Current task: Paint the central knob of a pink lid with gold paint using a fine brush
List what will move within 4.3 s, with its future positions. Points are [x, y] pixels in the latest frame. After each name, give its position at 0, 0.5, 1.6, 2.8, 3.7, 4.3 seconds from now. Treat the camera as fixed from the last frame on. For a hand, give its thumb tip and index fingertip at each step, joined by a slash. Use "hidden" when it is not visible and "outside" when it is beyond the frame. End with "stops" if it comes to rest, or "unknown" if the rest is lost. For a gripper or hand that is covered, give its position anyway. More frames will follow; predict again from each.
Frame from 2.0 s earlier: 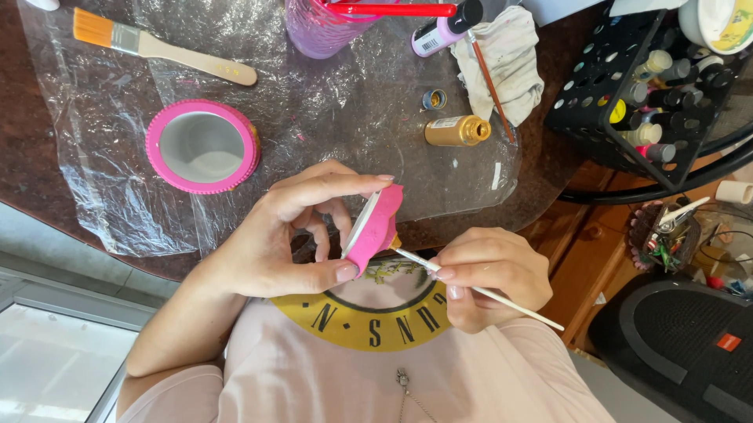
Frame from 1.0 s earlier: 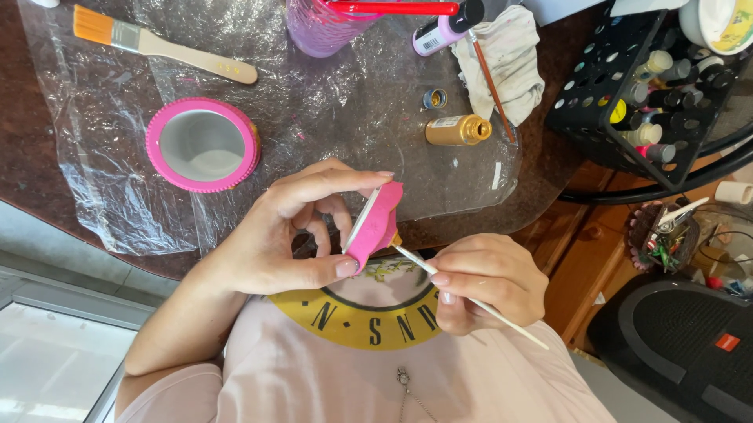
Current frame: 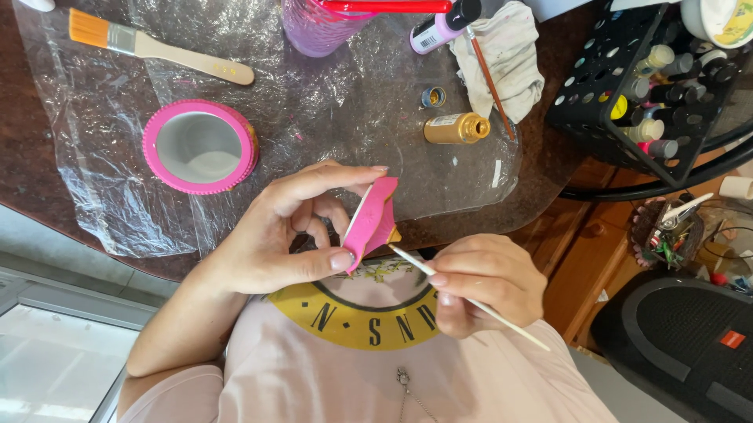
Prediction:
pink lid with gold knob and trim: [371, 222] [353, 221] [365, 208] [361, 208] [364, 222] [364, 224]
fine white-handled paintbrush: [468, 297] [500, 284] [533, 153] [596, 218] [486, 265] [484, 262]
left hand: [358, 258]/[380, 175] [333, 203]/[372, 193] [339, 244]/[358, 159] [336, 238]/[359, 157] [355, 260]/[375, 173] [357, 262]/[373, 177]
right hand: [447, 290]/[436, 279] [465, 271]/[465, 269] [513, 144]/[505, 131] [546, 175]/[539, 175] [455, 256]/[451, 256] [452, 253]/[450, 251]

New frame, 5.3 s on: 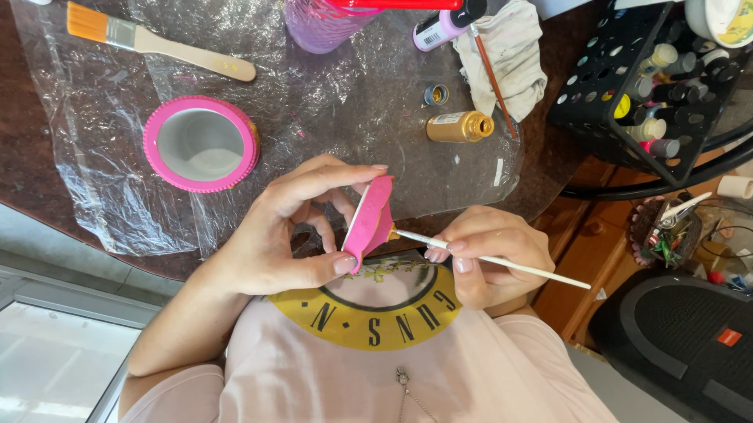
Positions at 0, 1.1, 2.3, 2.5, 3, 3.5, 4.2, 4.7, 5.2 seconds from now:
fine white-handled paintbrush: [491, 258] [492, 261] [492, 266] [491, 266] [484, 282] [484, 280] [490, 270] [490, 265] [495, 274]
right hand: [458, 249]/[457, 249] [460, 252]/[455, 251] [460, 257]/[455, 254] [460, 256]/[455, 255] [453, 274]/[450, 269] [452, 273]/[447, 267] [461, 258]/[456, 257] [459, 254]/[453, 253] [464, 264]/[461, 262]

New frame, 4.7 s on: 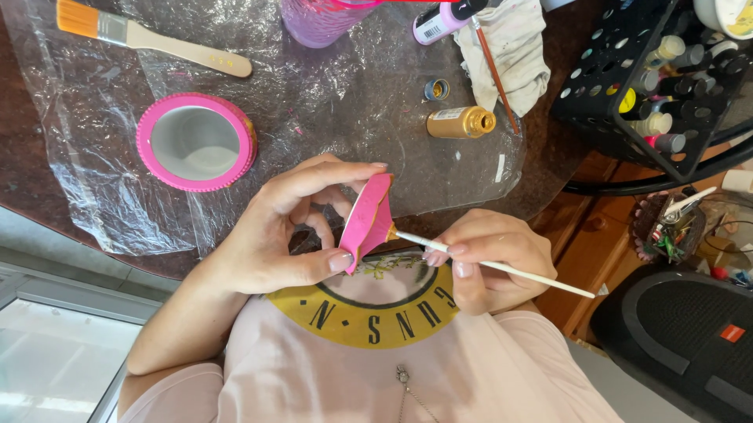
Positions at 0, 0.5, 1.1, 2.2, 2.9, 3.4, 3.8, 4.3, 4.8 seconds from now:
pink lid with gold knob and trim: [368, 221] [367, 220] [366, 218] [364, 218] [361, 217] [359, 218] [346, 235] [352, 223] [350, 221]
fine white-handled paintbrush: [492, 264] [496, 274] [488, 267] [483, 283] [483, 287] [620, 208] [591, 164] [515, 150] [504, 149]
left hand: [358, 260]/[378, 171] [354, 255]/[376, 169] [347, 237]/[369, 174] [345, 235]/[367, 172] [341, 235]/[365, 169] [323, 265]/[341, 163] [291, 289]/[337, 174] [309, 240]/[355, 173] [305, 235]/[355, 172]
right hand: [460, 253]/[454, 252] [465, 263]/[462, 261] [456, 255]/[454, 255] [453, 271]/[450, 267] [453, 275]/[451, 270] [597, 193]/[604, 182] [546, 148]/[536, 138] [499, 128]/[500, 135] [493, 130]/[493, 135]

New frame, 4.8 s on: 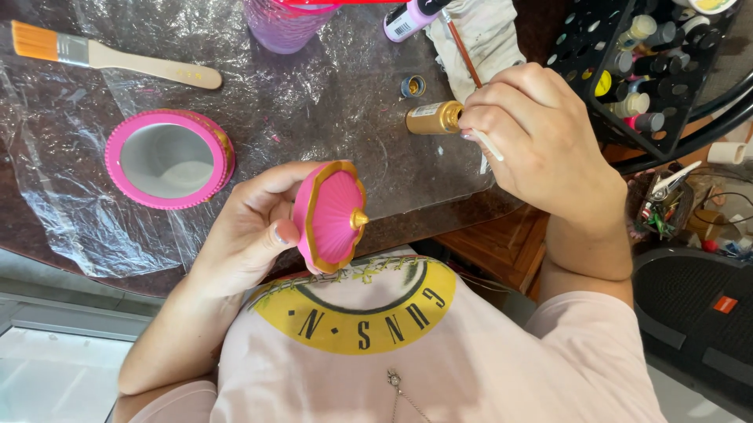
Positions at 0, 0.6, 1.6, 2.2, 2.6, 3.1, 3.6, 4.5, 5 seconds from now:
pink lid with gold knob and trim: [331, 217] [331, 211] [329, 220] [327, 219] [326, 218] [324, 217] [339, 211] [346, 210] [344, 206]
fine white-handled paintbrush: [480, 135] [517, 234] [456, 249] [455, 258] [455, 267] [450, 279] [605, 182] [465, 116] [469, 122]
left hand: [283, 233]/[334, 169] [288, 219]/[341, 172] [312, 221]/[339, 181] [313, 219]/[339, 185] [308, 215]/[337, 183] [298, 210]/[336, 184] [309, 279]/[302, 170] [316, 253]/[337, 168] [313, 246]/[338, 164]
right hand: [467, 117]/[468, 121] [471, 229]/[482, 229] [398, 233]/[395, 234] [398, 241]/[393, 239] [401, 249]/[394, 242] [403, 260]/[400, 254] [551, 152]/[567, 154] [475, 115]/[468, 122] [474, 117]/[465, 125]

